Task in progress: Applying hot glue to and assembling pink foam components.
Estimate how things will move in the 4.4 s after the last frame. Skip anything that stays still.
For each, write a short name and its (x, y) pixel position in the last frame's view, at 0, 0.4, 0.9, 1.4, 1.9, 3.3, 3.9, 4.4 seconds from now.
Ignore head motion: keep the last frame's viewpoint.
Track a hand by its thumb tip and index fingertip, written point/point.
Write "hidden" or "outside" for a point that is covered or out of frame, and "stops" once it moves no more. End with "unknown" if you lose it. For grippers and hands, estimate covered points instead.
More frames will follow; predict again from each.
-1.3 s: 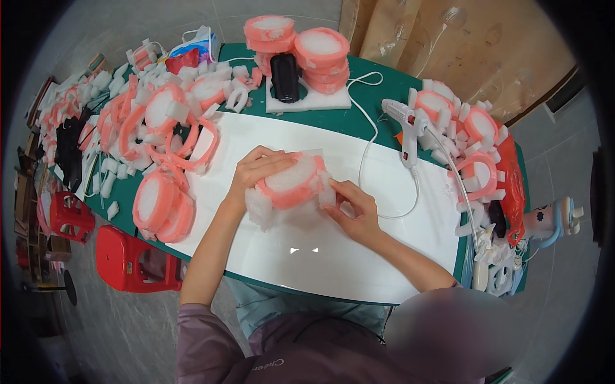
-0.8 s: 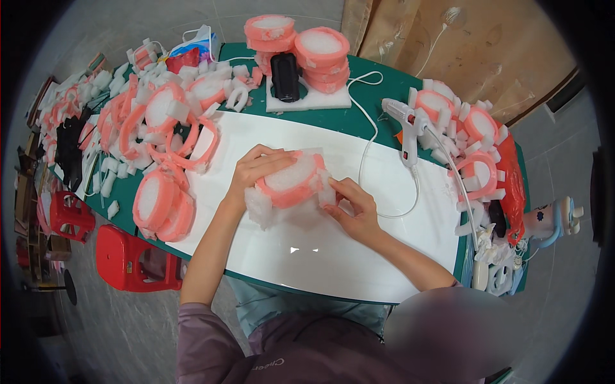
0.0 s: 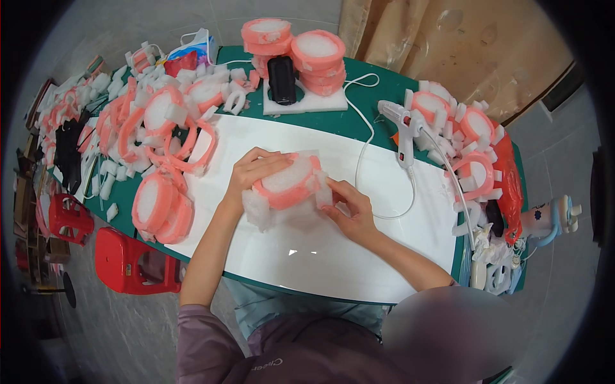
right hand: (320, 211)/(322, 182) (322, 210)/(323, 181) (322, 211)/(323, 183) (323, 212)/(324, 184) (336, 213)/(328, 192) (335, 209)/(324, 188) (340, 204)/(332, 182) (332, 201)/(320, 181)

